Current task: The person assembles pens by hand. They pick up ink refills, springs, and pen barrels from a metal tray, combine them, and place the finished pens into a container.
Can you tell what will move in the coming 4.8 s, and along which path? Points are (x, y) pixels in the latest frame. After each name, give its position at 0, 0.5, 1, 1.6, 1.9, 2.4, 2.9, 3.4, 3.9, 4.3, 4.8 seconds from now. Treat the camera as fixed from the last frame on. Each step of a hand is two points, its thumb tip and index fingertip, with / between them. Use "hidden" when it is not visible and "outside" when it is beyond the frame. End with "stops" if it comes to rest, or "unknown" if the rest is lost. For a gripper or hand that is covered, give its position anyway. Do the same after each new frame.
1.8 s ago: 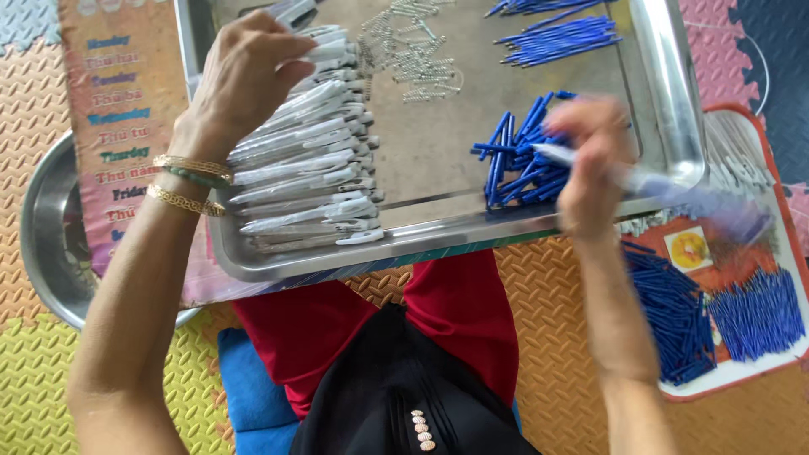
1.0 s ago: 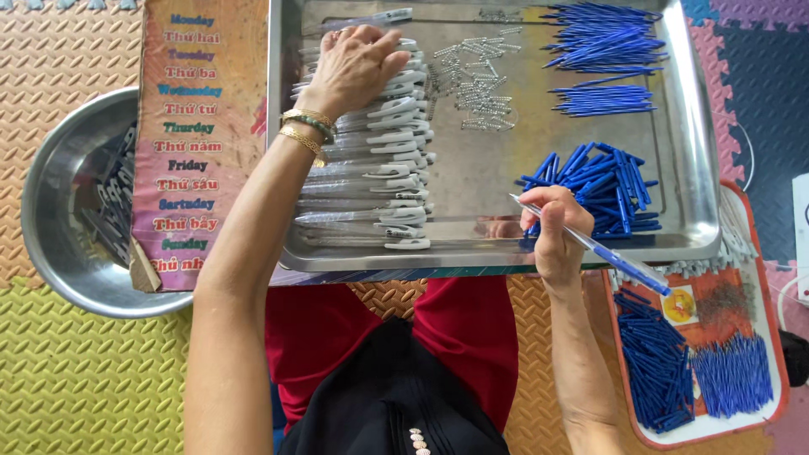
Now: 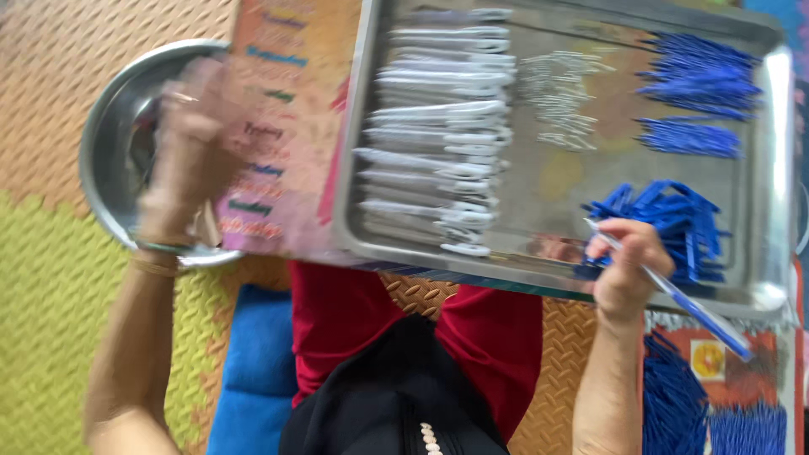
clear pen with blue grip: (667, 288) (622, 237) (623, 237) (647, 248) (629, 236) (650, 258) (668, 281) (669, 281) (655, 281) (639, 281) (662, 321)
bunch of white and blue pens: hidden hidden (210, 169) (197, 174) (165, 175) (19, 114) (268, 107) (296, 132) stops
retractable pen with white clip: hidden hidden hidden hidden hidden hidden hidden hidden (257, 41) (407, 175) (482, 268)
left hand: (255, 125)/(252, 86) (198, 191)/(162, 198) (252, 188)/(207, 160) (211, 184)/(202, 150) (178, 179)/(158, 140) (25, 73)/outside (296, 105)/(291, 58) (289, 70)/(275, 43) (255, 43)/(272, 31) (428, 239)/(434, 147) (484, 256)/(506, 235)
right hand: (635, 238)/(600, 226) (615, 208)/(590, 210) (634, 236)/(612, 221) (671, 241)/(639, 237) (656, 220)/(627, 231) (639, 222)/(612, 228) (634, 231)/(600, 231) (631, 229)/(599, 230) (617, 232)/(584, 232) (585, 228)/(584, 224) (587, 288)/(572, 275)

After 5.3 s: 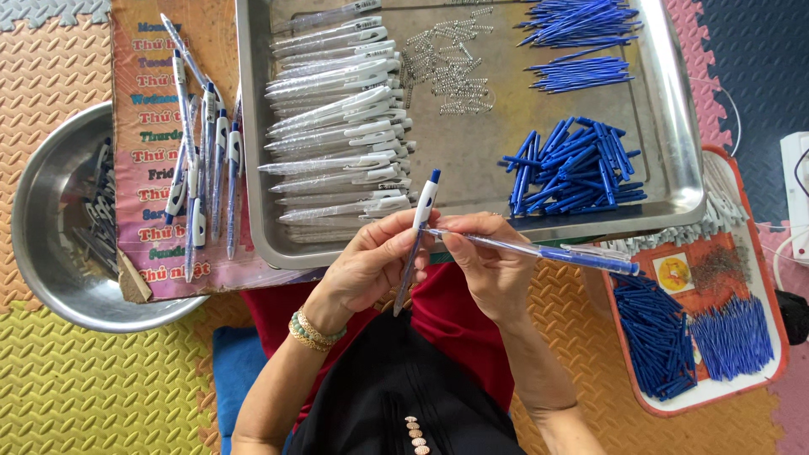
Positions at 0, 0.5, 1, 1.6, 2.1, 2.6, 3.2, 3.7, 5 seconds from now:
clear pen with blue grip: (531, 250) (530, 253) (531, 255) (531, 285) (537, 231) (530, 226) (552, 260) (511, 314) (665, 105)
retractable pen with white clip: (416, 243) (419, 244) (421, 245) (427, 245) (440, 243) (442, 245) (438, 244) (438, 240) (447, 259)
left hand: (411, 232)/(434, 212) (415, 233)/(439, 215) (416, 236)/(438, 215) (424, 238)/(441, 216) (437, 249)/(444, 214) (439, 253)/(445, 219) (431, 241)/(449, 214) (432, 240)/(444, 212) (452, 254)/(480, 243)
right hand: (444, 235)/(450, 229) (445, 233)/(452, 230) (446, 234)/(453, 232) (445, 242)/(456, 242) (474, 225)/(477, 228) (481, 228)/(478, 226) (470, 233)/(476, 234) (453, 249)/(460, 250) (621, 119)/(604, 137)

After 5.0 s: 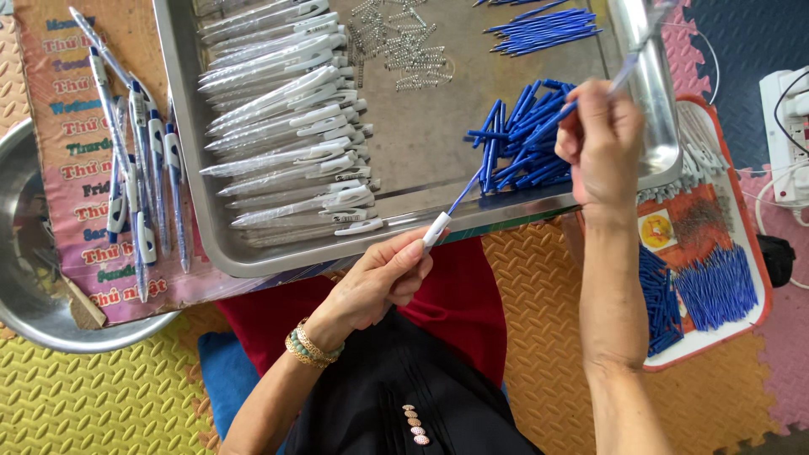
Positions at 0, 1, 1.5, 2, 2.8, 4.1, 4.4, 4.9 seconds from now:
clear pen with blue grip: (629, 66) (595, 42) (680, 0) (465, 82) (477, 67) hidden (546, 191) (510, 234)
retractable pen with white clip: (415, 253) (392, 244) (384, 231) hidden hidden hidden hidden hidden
blue plastic plunger: (552, 121) (550, 70) hidden hidden hidden hidden hidden hidden
thin blue ink refill: (465, 192) (500, 107) hidden hidden hidden hidden hidden hidden
left hand: (418, 247)/(448, 232) (404, 220)/(435, 203) (394, 202)/(425, 194) (411, 100)/(379, 121) (394, 106)/(363, 102) (260, 57)/(263, 31) (113, 96)/(113, 64) (102, 116)/(113, 114)
right hand: (584, 84)/(569, 106) (553, 49)/(542, 68) outside (442, 88)/(417, 108) (441, 85)/(429, 85) (446, 74)/(438, 78) (529, 194)/(483, 185) (489, 238)/(449, 227)

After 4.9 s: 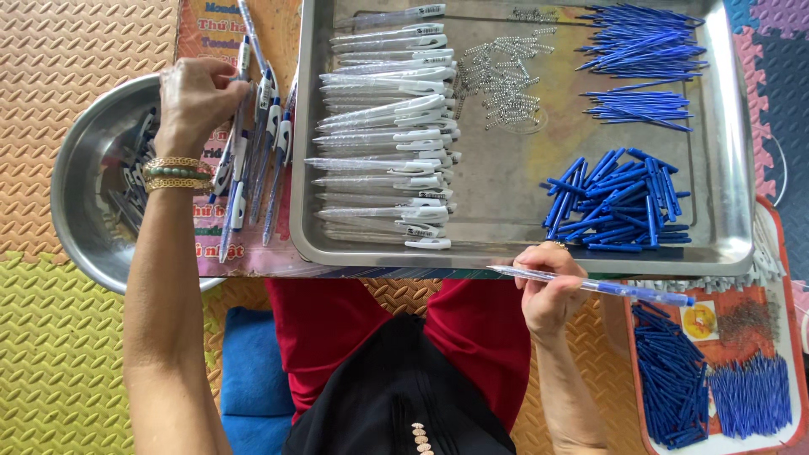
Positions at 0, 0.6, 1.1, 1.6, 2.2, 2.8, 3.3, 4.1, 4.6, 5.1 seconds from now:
clear pen with blue grip: (592, 286) (588, 282) (586, 282) (553, 269) (548, 271) (548, 274) (500, 306) (544, 164) (687, 120) (624, 178)
retractable pen with white clip: (241, 78) (355, 174) (430, 229) (436, 237) (439, 237) (438, 237) (436, 229) (443, 251) (452, 264) (459, 256)
blue plastic plunger: hidden hidden hidden hidden hidden hidden hidden (493, 199) (604, 170) (624, 187)
left hand: (232, 91)/(241, 92) (355, 185)/(371, 164) (421, 223)/(451, 200) (431, 224)/(458, 212) (434, 226)/(459, 214) (434, 231)/(453, 211) (434, 226)/(450, 207) (450, 229)/(478, 212) (461, 250)/(491, 237) (475, 235)/(496, 226)
right hand: (574, 284)/(525, 264) (555, 267)/(525, 260) (525, 250)/(530, 250) (476, 240)/(488, 237) (466, 238)/(479, 238) (464, 237)/(477, 241) (444, 238)/(455, 243) (494, 186)/(481, 195) (636, 132)/(616, 146) (606, 188)/(617, 184)

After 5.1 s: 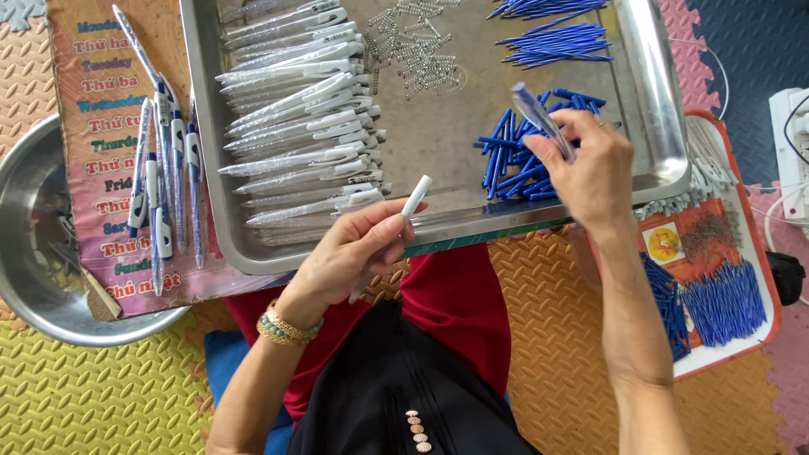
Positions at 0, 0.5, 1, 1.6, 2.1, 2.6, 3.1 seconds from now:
clear pen with blue grip: (544, 123) (466, 150) (529, 124) (572, 87) (602, 26) (581, 68) (566, 59)
retractable pen with white clip: (391, 238) (380, 174) (351, 152) (324, 75) (284, 76) (270, 80) (270, 80)
thin blue ink refill: hidden hidden (456, 145) (508, 110) (545, 52) (544, 71) (538, 65)
left hand: (399, 213)/(423, 199) (396, 177)/(394, 181) (372, 150)/(365, 153) (379, 97)/(374, 101) (289, 78)/(292, 60) (183, 66)/(180, 47) (156, 94)/(141, 74)
right hand: (529, 137)/(539, 130) (439, 149)/(413, 156) (481, 141)/(474, 136) (543, 104)/(542, 100) (593, 49)/(580, 45) (599, 80)/(577, 76) (583, 73)/(575, 70)

